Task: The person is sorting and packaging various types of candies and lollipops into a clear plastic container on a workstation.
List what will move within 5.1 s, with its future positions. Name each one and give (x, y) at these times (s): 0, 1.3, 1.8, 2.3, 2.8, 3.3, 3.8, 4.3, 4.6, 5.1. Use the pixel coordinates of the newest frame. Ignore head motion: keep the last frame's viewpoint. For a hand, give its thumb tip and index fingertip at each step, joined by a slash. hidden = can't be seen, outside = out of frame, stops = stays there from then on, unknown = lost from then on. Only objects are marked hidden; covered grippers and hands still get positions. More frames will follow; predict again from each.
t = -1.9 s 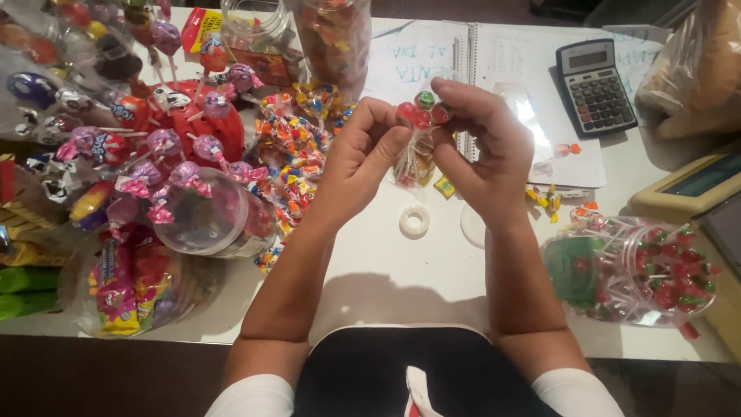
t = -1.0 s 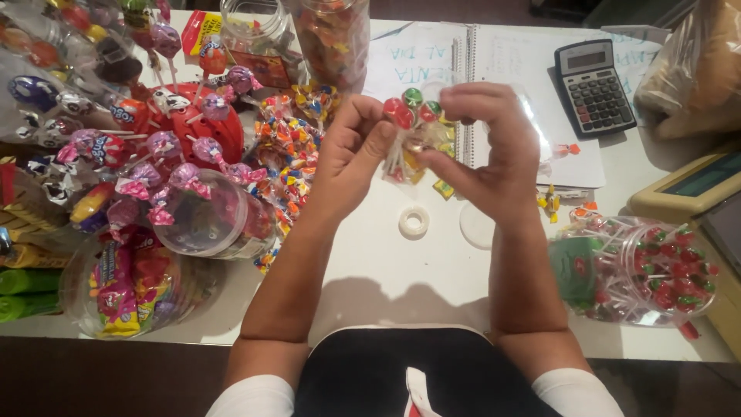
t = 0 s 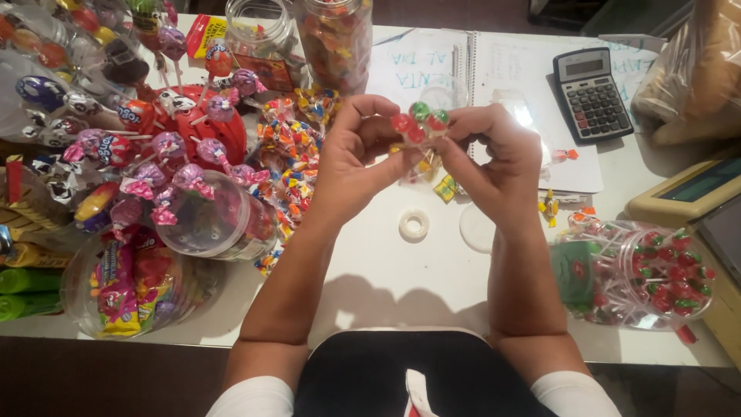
small clear bag of lollipops and candies: (419, 139) (419, 161) (426, 167) (431, 172) (428, 169) (412, 180) (414, 187) (429, 186) (439, 194) (419, 178)
left hand: (423, 158)/(399, 114) (404, 153)/(395, 151) (409, 154)/(406, 154) (425, 160)/(420, 136) (422, 156)/(432, 140) (413, 151)/(413, 146) (412, 155)/(408, 151) (409, 152)/(406, 150) (413, 158)/(411, 156) (434, 177)/(425, 131)
right hand: (434, 144)/(446, 139) (442, 155)/(455, 151) (452, 147)/(464, 148) (462, 136)/(469, 141) (432, 145)/(444, 144) (426, 155)/(423, 150) (442, 157)/(446, 170) (452, 132)/(448, 144) (455, 129)/(450, 140) (428, 142)/(439, 151)

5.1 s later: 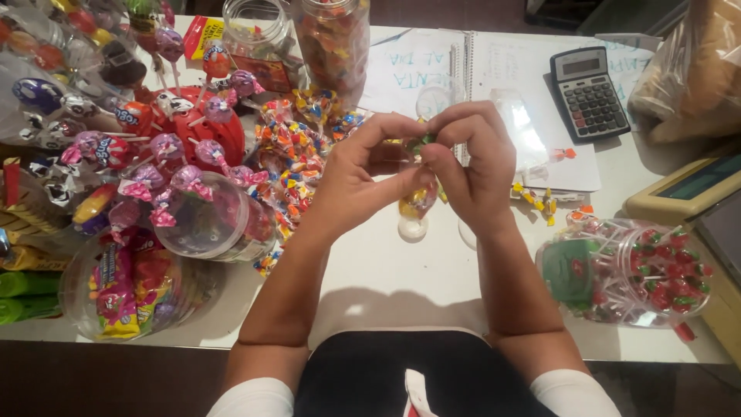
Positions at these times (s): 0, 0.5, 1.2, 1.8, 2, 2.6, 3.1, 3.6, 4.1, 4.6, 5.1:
small clear bag of lollipops and candies: (418, 180) (401, 183) (396, 184) (396, 187) (395, 185) (400, 188) (391, 182) (392, 177) (397, 179) (404, 189) (405, 197)
left hand: (433, 178)/(424, 132) (419, 166)/(421, 130) (408, 164)/(413, 129) (401, 162)/(414, 137) (396, 157)/(416, 130) (400, 157)/(423, 134) (384, 147)/(407, 125) (383, 144)/(407, 124) (391, 154)/(415, 131) (400, 159)/(422, 142) (401, 157)/(420, 153)
right hand: (427, 144)/(438, 152) (443, 139)/(429, 158) (438, 162)/(415, 167) (432, 188)/(427, 185) (441, 167)/(431, 171) (452, 158)/(444, 159) (430, 180)/(428, 159) (454, 158)/(445, 135) (438, 178)/(438, 163) (441, 156)/(440, 158) (437, 155)/(439, 156)

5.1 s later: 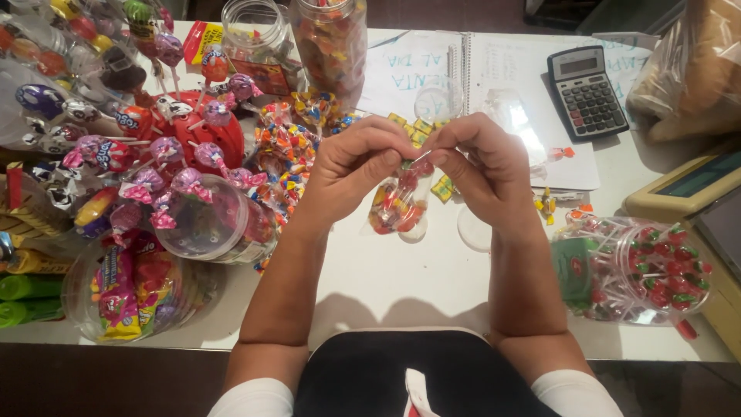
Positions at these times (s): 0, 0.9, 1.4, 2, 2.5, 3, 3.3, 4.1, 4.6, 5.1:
small clear bag of lollipops and candies: (402, 195) (406, 169) (400, 165) (396, 166) (391, 166) (378, 134) (385, 143) (360, 132) (360, 139) (338, 128)
left hand: (396, 155)/(415, 151) (396, 140)/(395, 133) (397, 143)/(394, 135) (392, 133)/(389, 128) (393, 133)/(387, 123) (359, 101)/(349, 99) (365, 104)/(357, 102) (334, 90)/(323, 89) (347, 99)/(341, 94) (310, 92)/(303, 87)
right hand: (433, 153)/(434, 154) (425, 141)/(426, 136) (410, 145)/(411, 138) (410, 142)/(414, 138) (412, 140)/(417, 125) (396, 163)/(387, 131) (396, 169)/(383, 151) (398, 180)/(380, 153) (385, 180)/(373, 159) (382, 170)/(376, 161)

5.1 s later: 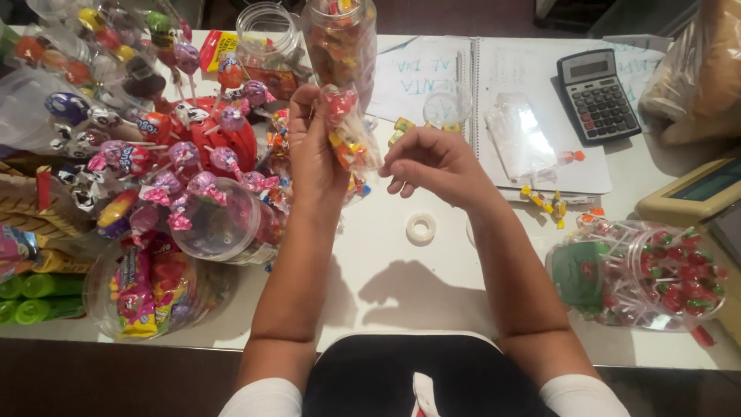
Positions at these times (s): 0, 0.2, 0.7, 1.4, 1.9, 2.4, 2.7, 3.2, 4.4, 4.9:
small clear bag of lollipops and candies: (350, 131) (356, 133) (351, 133) (360, 129) (376, 122) (385, 125) (399, 101) (403, 133) (425, 189) (395, 174)
left hand: (323, 96)/(316, 91) (339, 99)/(330, 90) (324, 102)/(315, 96) (322, 105)/(317, 96) (354, 102)/(351, 99) (361, 122)/(371, 115) (415, 134)/(380, 76) (402, 145)/(393, 88) (431, 204)/(420, 186) (407, 193)/(389, 161)
right hand: (393, 172)/(387, 163) (390, 172)/(383, 165) (373, 177)/(395, 156) (392, 155)/(407, 137) (419, 134)/(422, 134) (395, 146)/(413, 144) (406, 132)/(413, 127) (415, 163)/(421, 120) (433, 221)/(439, 187) (442, 203)/(456, 174)

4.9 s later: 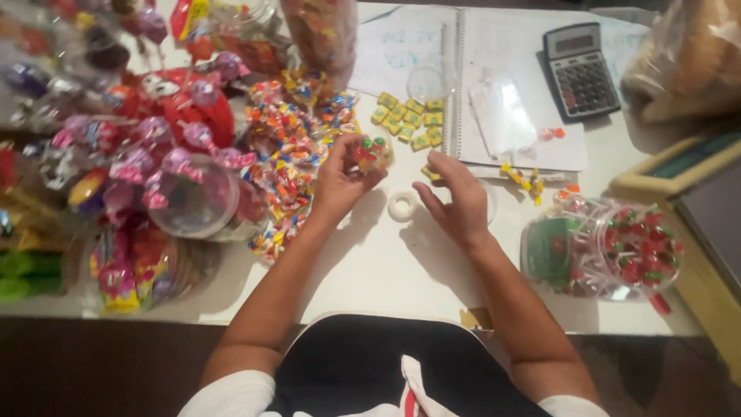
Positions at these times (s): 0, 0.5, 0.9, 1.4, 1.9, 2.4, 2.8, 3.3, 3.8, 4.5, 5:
small clear bag of lollipops and candies: (373, 154) (386, 185) (389, 176) (409, 170) (387, 162) (402, 171) (381, 159) stops
left hand: (385, 173)/(367, 140) (403, 203)/(383, 180) (400, 198)/(383, 178) (409, 187)/(406, 175) (395, 177)/(382, 166) (405, 190)/(398, 169) (382, 176)/(378, 159) (375, 167)/(372, 159) (380, 170)/(372, 165) (386, 178)/(377, 154) (384, 174)/(355, 132)
right hand: (419, 184)/(432, 155) (420, 198)/(420, 184) (410, 203)/(420, 166) (414, 194)/(419, 162) (424, 183)/(427, 163) (419, 189)/(420, 167) (421, 190)/(414, 179) (399, 224)/(399, 214) (403, 214)/(403, 212) stops

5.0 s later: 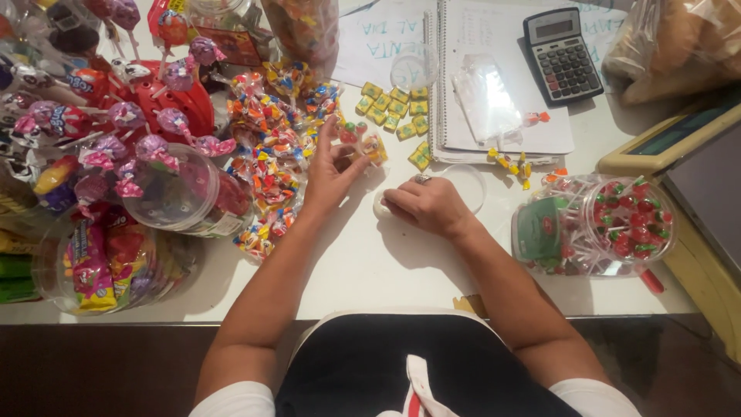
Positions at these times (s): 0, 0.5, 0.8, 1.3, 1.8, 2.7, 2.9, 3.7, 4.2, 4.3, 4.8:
small clear bag of lollipops and candies: (360, 142) (399, 141) (452, 134) (474, 103) (534, 112) (497, 94) (494, 94) (481, 72) stops
stack of empty clear plastic bags: (487, 100) (487, 100) (487, 100) (487, 100) (539, 98) (533, 100) stops
left hand: (367, 160)/(335, 118) (395, 162)/(380, 116) (449, 145)/(445, 112) (483, 116)/(460, 88) (535, 125)/(525, 91) (496, 115)/(503, 79) (479, 124)/(497, 107) (510, 273)/(557, 265) (505, 286)/(546, 286) (511, 317)/(551, 319) (537, 369)/(567, 378)
right hand: (389, 203)/(389, 199) (385, 214)/(378, 206) (377, 228)/(382, 226) (379, 226)/(387, 228) (378, 223)/(393, 228) (378, 224)/(387, 224) (377, 230)/(380, 228) (382, 235)/(374, 227) (376, 236)/(370, 226) (378, 235)/(371, 226) (378, 226)/(390, 226)

